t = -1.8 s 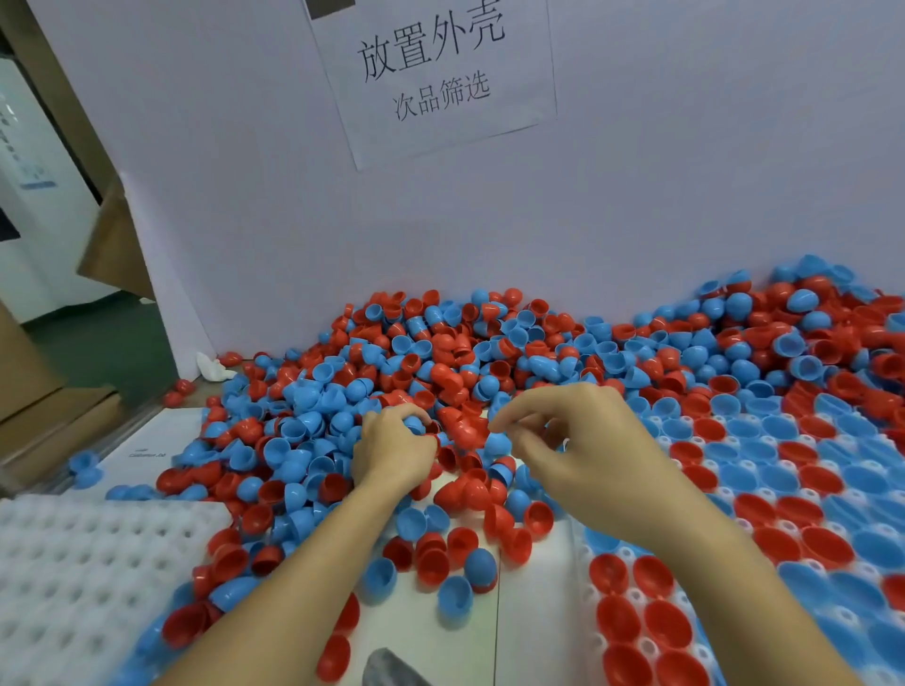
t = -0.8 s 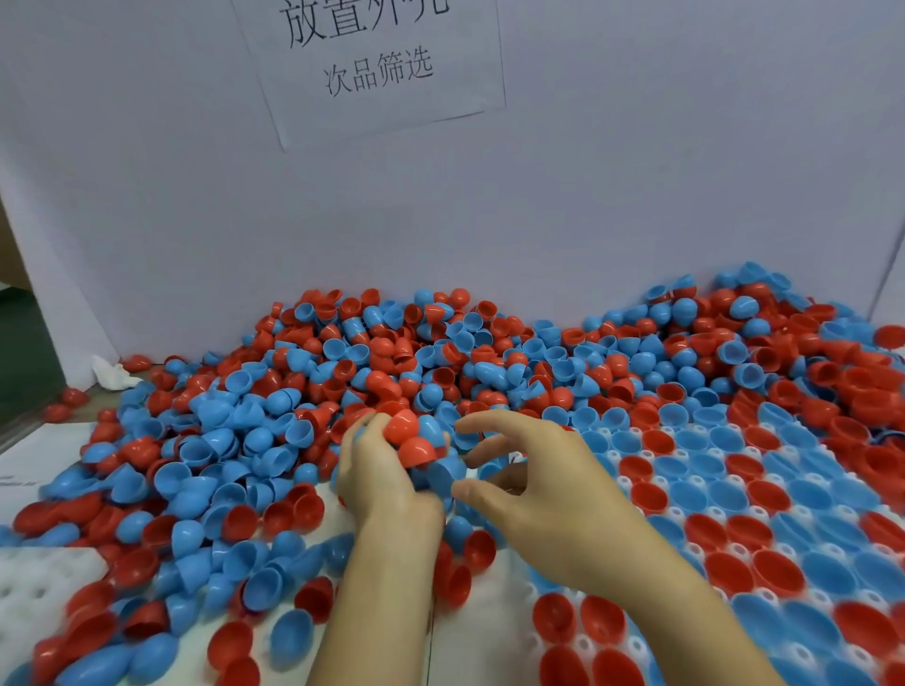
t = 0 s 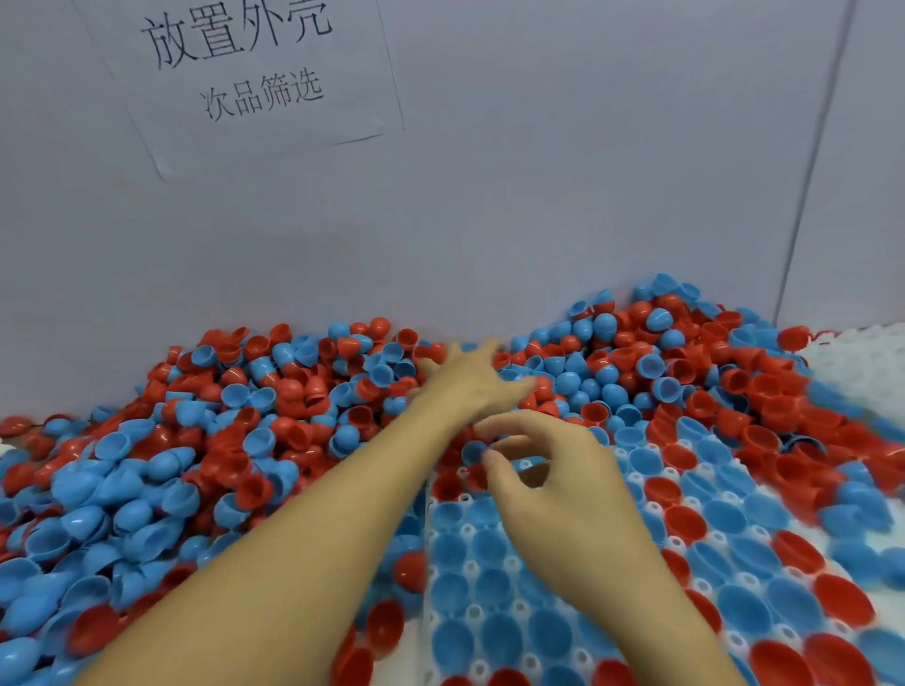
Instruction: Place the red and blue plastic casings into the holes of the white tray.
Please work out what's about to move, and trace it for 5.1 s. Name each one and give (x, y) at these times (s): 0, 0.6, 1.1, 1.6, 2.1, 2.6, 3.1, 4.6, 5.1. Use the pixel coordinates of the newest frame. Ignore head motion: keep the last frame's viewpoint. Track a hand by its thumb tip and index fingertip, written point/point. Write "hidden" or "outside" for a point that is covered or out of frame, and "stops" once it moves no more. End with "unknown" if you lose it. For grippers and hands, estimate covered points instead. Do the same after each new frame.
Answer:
white tray filled with casings: (636, 580) (636, 580) (636, 580) (636, 580) (636, 580) (636, 580) (647, 614) (621, 568) (621, 568)
left hand: (532, 383)/(499, 345) (418, 399)/(433, 350) (562, 422)/(567, 417) (620, 392)/(628, 376) (450, 435)/(450, 435) (446, 402)/(470, 400) (438, 476)/(429, 510) (428, 426)/(424, 422) (525, 456)/(525, 434)
right hand: (485, 448)/(467, 433) (590, 421)/(575, 408) (621, 413)/(600, 402) (631, 423)/(606, 407) (620, 426)/(597, 410) (660, 433)/(621, 415) (796, 499)/(846, 542) (790, 477)/(792, 511) (527, 415)/(518, 382)

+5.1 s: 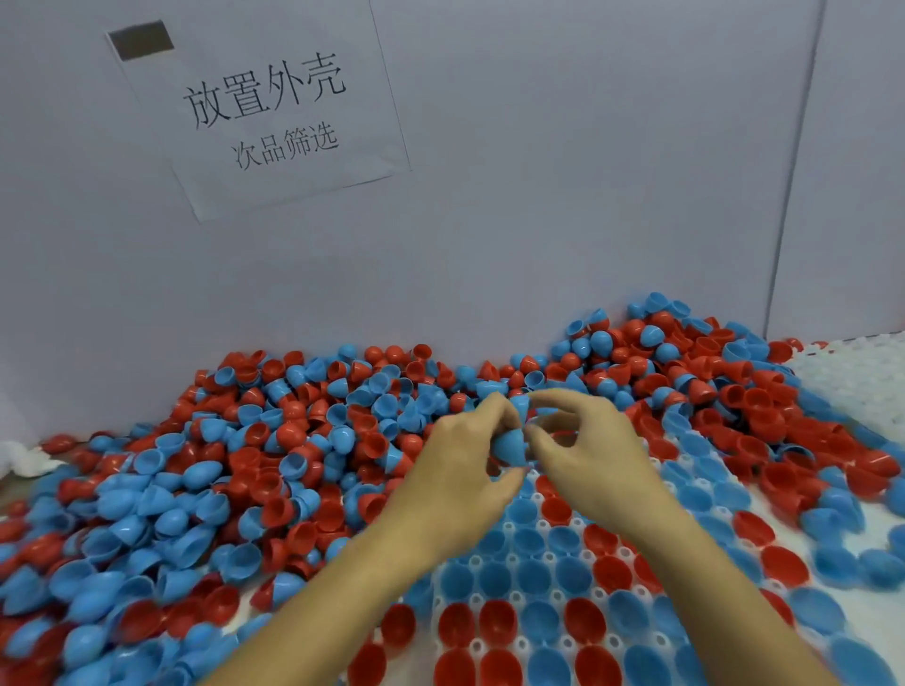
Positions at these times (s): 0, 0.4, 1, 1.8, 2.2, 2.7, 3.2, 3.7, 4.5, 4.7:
pair of blue casings: (512, 436) (527, 454) (582, 447) (630, 617) outside outside outside stops
handful of red and blue casings: hidden hidden hidden (357, 424) (347, 425) (417, 478) (403, 497) (338, 516) (352, 509) (349, 506)
pair of red casings: hidden hidden hidden hidden hidden hidden hidden (348, 551) outside outside
left hand: (523, 462)/(522, 442) (544, 486)/(543, 447) (421, 467)/(420, 438) (375, 396)/(359, 403) (348, 403)/(342, 405) (409, 447)/(401, 443) (392, 470)/(387, 468) (323, 480)/(318, 484) (344, 479)/(340, 468) (338, 478)/(342, 464)
right hand: (525, 426)/(516, 397) (527, 455)/(526, 427) (581, 437)/(582, 424) (609, 615)/(608, 603) outside/(599, 678) outside (479, 485)/(459, 497) (376, 535)/(359, 527) outside outside

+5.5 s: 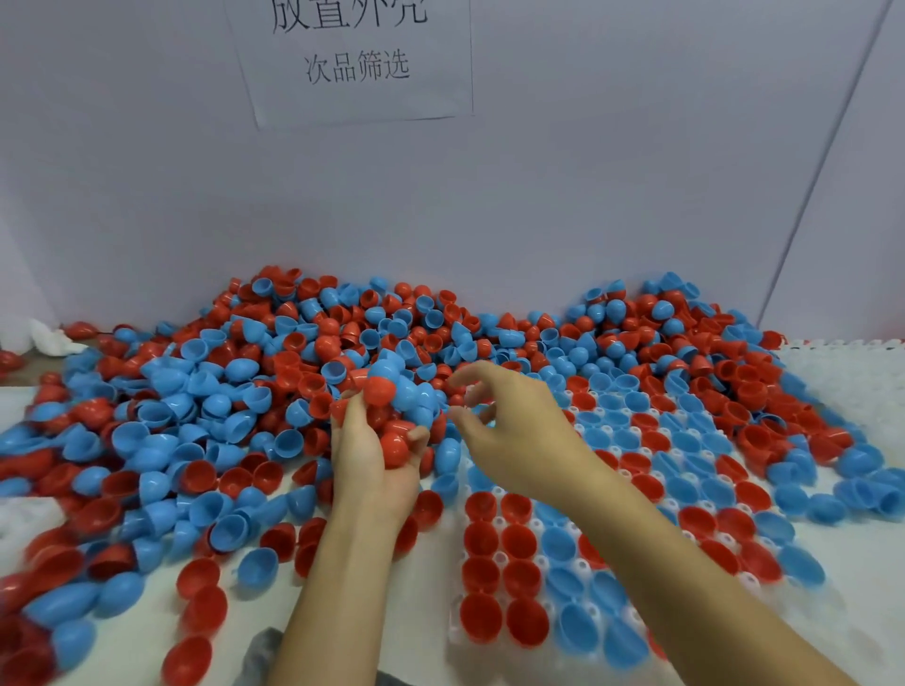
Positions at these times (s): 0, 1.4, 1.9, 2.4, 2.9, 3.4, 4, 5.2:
handful of red and blue casings: (393, 409) (371, 412) (383, 419) (387, 419) (387, 421) (379, 415) (379, 418) (398, 422)
pair of blue casings: hidden (418, 410) (649, 479) (709, 627) stops
pair of blue casings: hidden hidden hidden hidden hidden (410, 421) (425, 411) (596, 427)
left hand: (377, 380)/(385, 374) (354, 392)/(370, 385) (375, 387)/(388, 392) (375, 393)/(388, 392) (372, 394)/(386, 393) (369, 387)/(390, 387) (372, 389)/(386, 396) (397, 390)/(411, 404)
right hand: (446, 403)/(444, 377) (423, 407)/(402, 377) (630, 473)/(625, 466) (690, 620)/(679, 600) (558, 442)/(532, 441) (425, 421)/(418, 428) (432, 396)/(434, 397) (590, 420)/(588, 407)

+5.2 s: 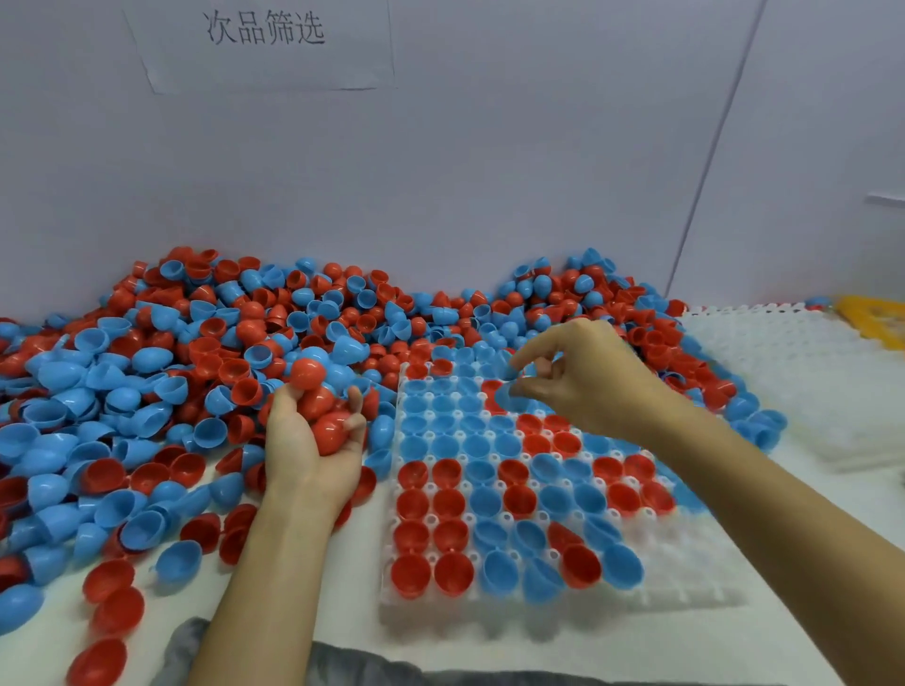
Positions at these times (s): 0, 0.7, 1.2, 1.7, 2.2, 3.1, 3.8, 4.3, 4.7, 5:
handful of red and blue casings: (322, 399) (332, 400) (349, 395) (314, 397) (329, 396) (341, 404) (346, 382) (336, 401) (337, 401) (329, 400)
pair of blue casings: (512, 388) (648, 553) stops
pair of blue casings: hidden hidden hidden (383, 363) (367, 395) (686, 552) hidden hidden hidden hidden
pair of blue casings: hidden hidden hidden hidden hidden hidden hidden (368, 371) (370, 374) (346, 373)
left hand: (320, 368)/(335, 380) (332, 372)/(349, 376) (340, 365)/(366, 372) (310, 367)/(332, 375) (319, 367)/(339, 372) (337, 373)/(364, 377) (357, 369)/(348, 377) (331, 365)/(327, 364) (338, 355)/(338, 371) (326, 359)/(316, 376)
right hand: (509, 383)/(506, 371) (636, 550)/(622, 532) (447, 342)/(427, 336) (381, 348)/(380, 366) (374, 389)/(346, 368) (672, 550)/(660, 543) (360, 356)/(357, 374) (381, 369)/(366, 349) (386, 381)/(367, 347) (351, 360)/(353, 365)

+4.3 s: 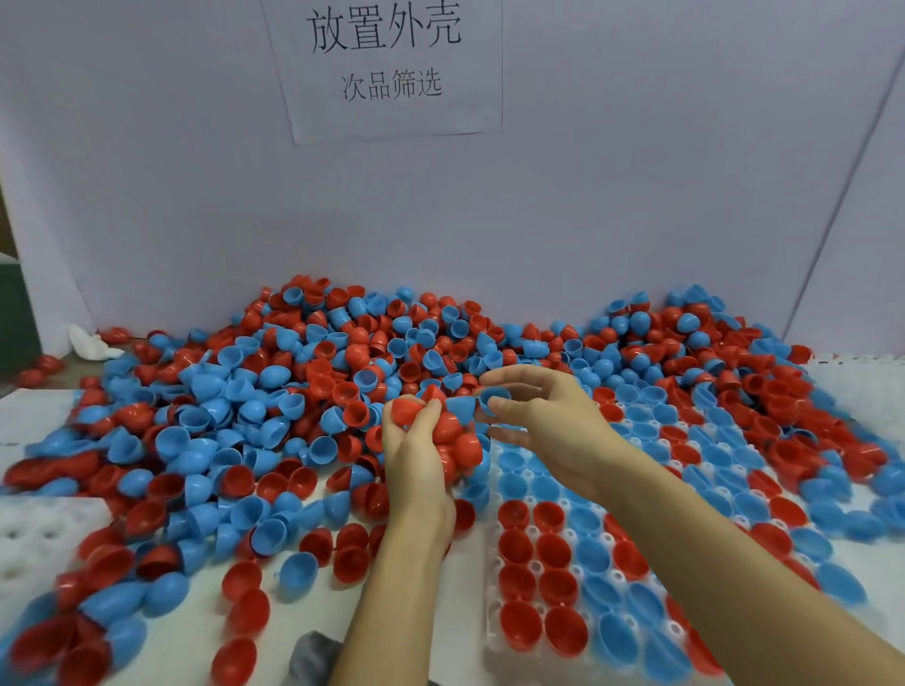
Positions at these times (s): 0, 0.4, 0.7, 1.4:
handful of red and blue casings: (444, 433) (446, 433) (439, 432) (382, 401)
pair of blue casings: (477, 406) (478, 409) (457, 406) (879, 568)
left hand: (440, 396)/(437, 395) (449, 388)/(447, 403) (437, 391)/(429, 407) (396, 412)/(372, 403)
right hand: (491, 405)/(477, 385) (493, 417)/(479, 383) (462, 394)/(463, 399) (853, 569)/(875, 575)

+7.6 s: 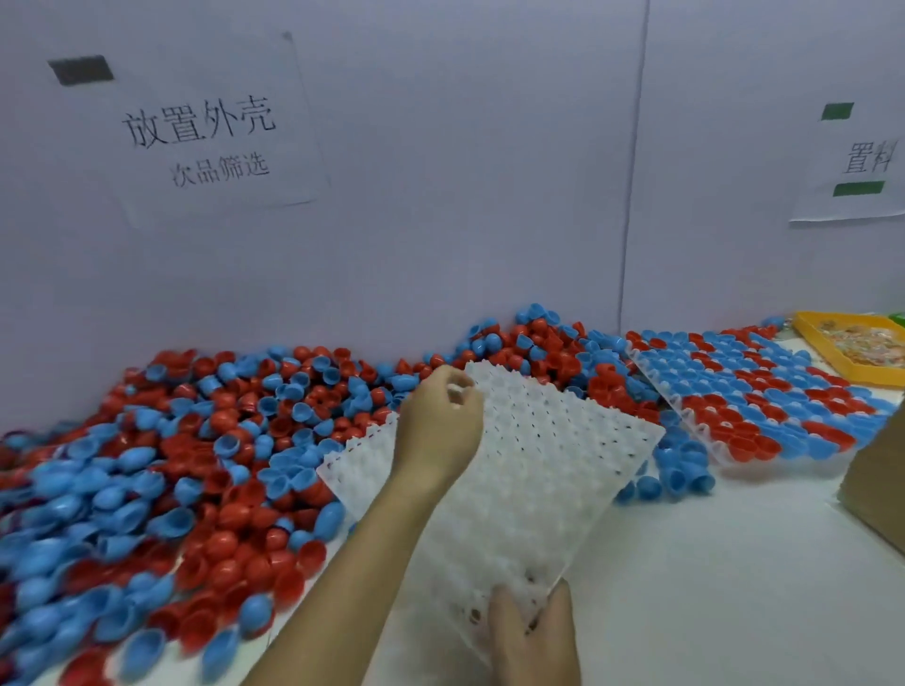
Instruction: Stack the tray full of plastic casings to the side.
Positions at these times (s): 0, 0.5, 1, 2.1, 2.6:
empty white tray: (495, 488) (437, 412) (157, 443) (13, 509) hidden
empty white tray: (495, 485) (437, 409) (156, 440) outside hidden
left hand: (474, 384)/(478, 383) (338, 456)/(354, 476) outside outside unknown
right hand: (507, 572)/(538, 543) (418, 556)/(450, 487) (358, 391)/(303, 403) (192, 413)/(163, 432) unknown

